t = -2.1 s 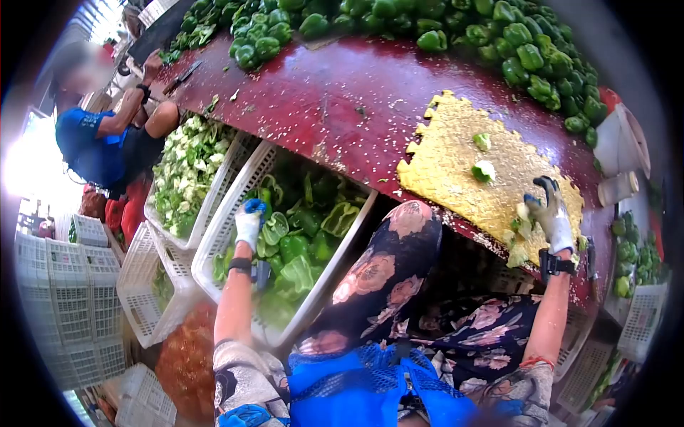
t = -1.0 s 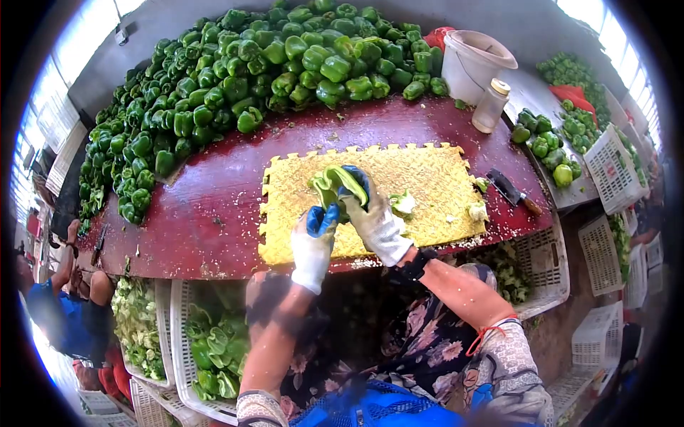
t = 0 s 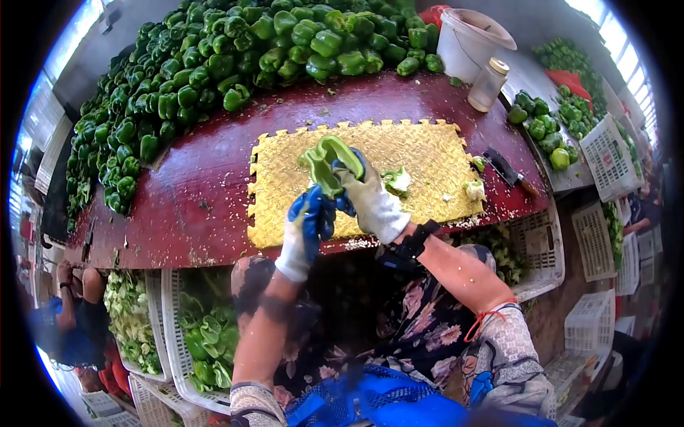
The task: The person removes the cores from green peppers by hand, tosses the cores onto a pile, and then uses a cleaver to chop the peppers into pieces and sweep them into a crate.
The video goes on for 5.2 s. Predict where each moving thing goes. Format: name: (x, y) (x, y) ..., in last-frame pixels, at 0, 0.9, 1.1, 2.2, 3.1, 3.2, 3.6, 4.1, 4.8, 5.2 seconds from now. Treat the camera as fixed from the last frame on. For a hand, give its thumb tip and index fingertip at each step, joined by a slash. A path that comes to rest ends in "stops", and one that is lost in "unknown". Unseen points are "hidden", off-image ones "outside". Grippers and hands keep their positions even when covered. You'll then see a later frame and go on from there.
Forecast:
cleaver with wooden handle: (509, 172) (509, 172) (509, 172) (509, 172) (509, 172) (509, 172) (512, 173) (417, 94) (347, 79) (371, 47)
split green pepper pieces: (331, 162) (330, 183) (339, 180) hidden hidden hidden hidden hidden hidden hidden
bright green bell pepper: hidden hidden hidden (364, 58) (364, 58) (364, 58) (364, 58) (364, 58) (361, 66) (351, 83)
ribbed green bell pepper: hidden hidden hidden hidden hidden hidden hidden hidden (378, 51) (359, 56)
left hand: (311, 187)/(323, 195) (322, 198)/(321, 183) (316, 202)/(316, 186) (287, 184)/(288, 173) (288, 187)/(292, 178) (288, 190)/(290, 181) (305, 190)/(307, 184) (307, 192)/(313, 187) (317, 196)/(324, 194) (324, 201)/(329, 199)
right hand: (337, 169)/(346, 150) (337, 195)/(339, 183) (344, 192)/(338, 175) (349, 223)/(332, 185) (414, 151)/(418, 131) (473, 138)/(479, 122) (524, 183)/(526, 174) (428, 120)/(432, 111) (367, 100)/(368, 86) (374, 65)/(380, 60)

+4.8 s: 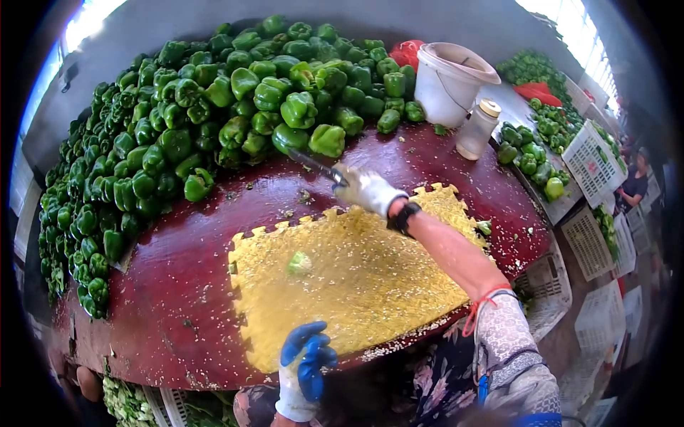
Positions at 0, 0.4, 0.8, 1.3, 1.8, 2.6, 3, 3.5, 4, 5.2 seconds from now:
cleaver with wooden handle: (315, 165) (340, 117) (337, 165) (300, 125) (318, 126) (362, 176) (356, 142) (341, 123) (271, 137) (368, 198)
large green bell pepper: hidden hidden hidden (285, 108) (288, 122) (326, 271) (311, 256) stops
bright green bell pepper: (327, 140) (319, 162) (308, 196) (277, 215) (277, 215) (277, 215) (277, 215) (277, 215) (250, 268) (251, 269)
wide lobed green bell pepper: hidden hidden hidden hidden hidden (176, 270) (197, 301) stops
oblong green bell pepper: hidden hidden hidden hidden hidden (150, 330) (137, 357) stops
dark green bell pepper: hidden hidden hidden hidden hidden (344, 188) (296, 180) (296, 180) (277, 200) (271, 222)
green bell pepper: hidden hidden hidden hidden hidden hidden hidden hidden (304, 185) (306, 200)
ribbed green bell pepper: (347, 121) (324, 130) (300, 163) (244, 199) stops
left hand: (314, 337)/(318, 325) (321, 337)/(324, 327) (331, 342)/(334, 332) (321, 346)/(325, 334) (323, 349)/(326, 337) (323, 349)/(327, 337) (323, 343)/(325, 332) (323, 346)/(326, 335) (329, 347)/(334, 335) (331, 353)/(334, 337)
right hand: (342, 186)/(340, 166) (343, 137)/(348, 128) (337, 172)/(339, 159) (311, 134)/(310, 121) (328, 140)/(331, 129) (384, 194)/(382, 181) (356, 152)/(361, 140) (354, 140)/(356, 127) (298, 156)/(295, 137) (385, 209)/(384, 204)

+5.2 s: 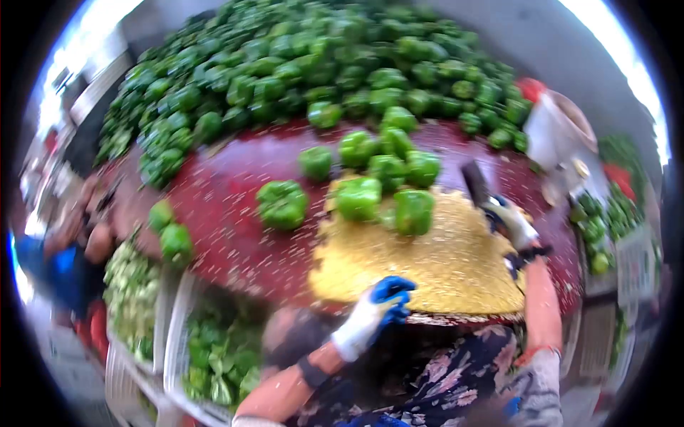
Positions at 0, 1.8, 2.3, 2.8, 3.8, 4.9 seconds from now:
cleaver with wooden handle: (478, 187) (497, 213) (497, 213) (497, 213) (497, 213) (515, 221)
large green bell pepper: (413, 211) (413, 211) (413, 211) (413, 211) (427, 216) (504, 253)
long green bell pepper: (161, 216) (325, 261) (473, 300) (467, 296) hidden hidden
left hand: (407, 293)/(412, 282) (280, 250)/(329, 230) (448, 296)/(458, 258) (437, 279)/(451, 265) (375, 242)/(373, 232) (412, 227)/(407, 211)
right hand: (484, 202)/(482, 199) (399, 295)/(421, 220) (443, 316)/(502, 249) (458, 324)/(469, 255) (418, 224)/(435, 188) (514, 244)/(517, 227)

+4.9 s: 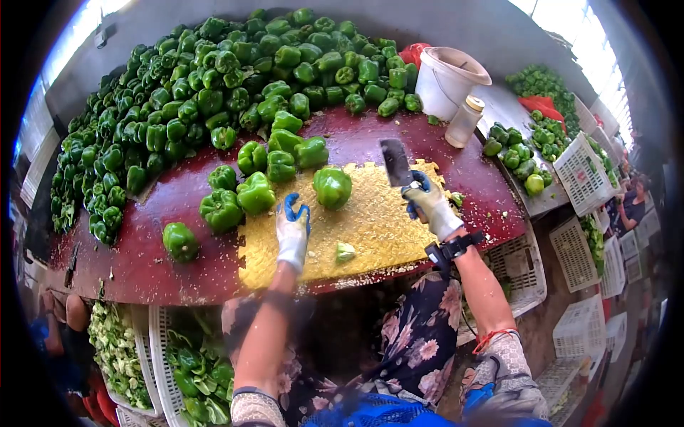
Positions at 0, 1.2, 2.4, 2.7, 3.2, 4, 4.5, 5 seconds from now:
cleaver with wooden handle: (398, 168) (347, 193) (311, 203) (319, 195) (301, 224) (331, 197) (305, 194) (310, 197)
bright green bell pepper: (255, 193) (255, 193) (302, 204) (284, 231) (321, 209) hidden hidden hidden
wide lobed green bell pepper: (221, 210) (221, 210) (221, 210) (221, 210) (226, 207) (247, 204) (295, 221) (264, 237)
left hand: (307, 205)/(299, 193) (242, 213)/(239, 208) (262, 201)/(253, 196) (273, 208)/(264, 200) (240, 199)/(199, 180) (253, 213)/(228, 187) (279, 226)/(256, 193) (168, 227)/(149, 225)
right hand: (405, 188)/(407, 174) (356, 214)/(366, 196) (327, 212)/(330, 192) (330, 219)/(340, 206) (327, 242)/(328, 220) (347, 223)/(356, 197) (333, 229)/(335, 203) (327, 229)/(333, 211)

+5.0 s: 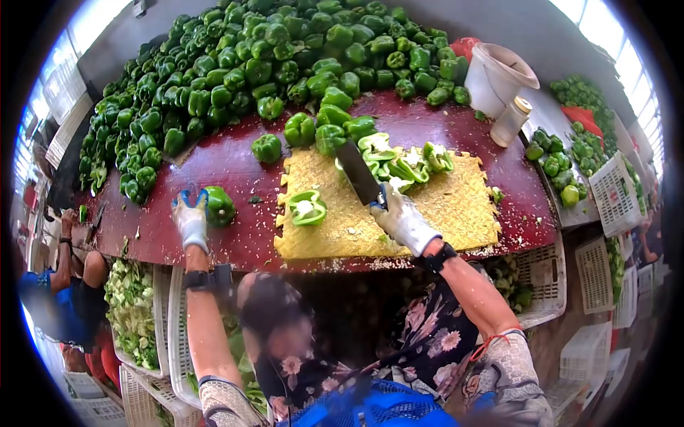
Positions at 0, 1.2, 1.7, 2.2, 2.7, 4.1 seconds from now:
cleaver with wooden handle: (359, 173) (385, 179) (341, 180) (393, 180) (397, 177) (402, 177)
oblong green bell pepper: (217, 205) (346, 199) (342, 204) (379, 192) (378, 185) hidden
dark green bell pepper: (330, 140) (330, 140) (330, 140) (330, 140) (340, 147) (375, 183)
left hand: (205, 190)/(185, 186) (338, 182)/(319, 182) (276, 190)/(276, 192) (361, 175)/(347, 159) (350, 155)/(327, 131) (373, 141)/(352, 113)
right hand: (372, 207)/(379, 191) (399, 213)/(412, 187) (374, 222)/(377, 194) (403, 203)/(412, 187) (413, 200)/(418, 190) (417, 202)/(423, 189)

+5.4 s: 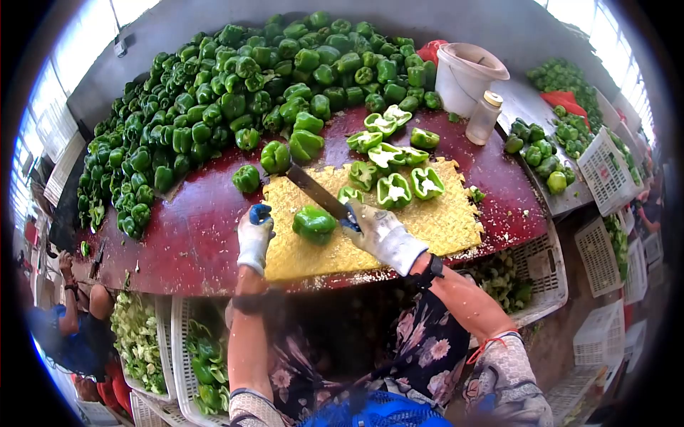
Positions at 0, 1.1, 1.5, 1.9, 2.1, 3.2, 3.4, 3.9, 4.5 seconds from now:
cleaver with wooden handle: (317, 192) (367, 195) (367, 196) (312, 188) (329, 219) (354, 184) (339, 186) (307, 222) (352, 195)
ribbed green bell pepper: (275, 157) (278, 149) (305, 192) (311, 219) (312, 217) (336, 204) stops
small green bell pepper: (246, 178) (246, 178) (246, 178) (246, 178) (246, 178) (274, 189) (309, 221) (310, 218) (331, 208)
left hand: (271, 217)/(269, 205) (289, 158)/(260, 138) (314, 204)/(288, 172) (275, 217)/(262, 209) (286, 216)/(282, 217) (288, 194)/(271, 179) (322, 231)/(291, 201) (293, 222)/(282, 220) (304, 149)/(284, 137)
right hand: (348, 229)/(355, 205) (383, 217)/(392, 201) (383, 216)/(391, 202) (347, 225)/(345, 203) (336, 229)/(341, 220) (368, 210)/(377, 192) (358, 215)/(368, 191) (330, 234)/(335, 227) (371, 216)/(378, 207)

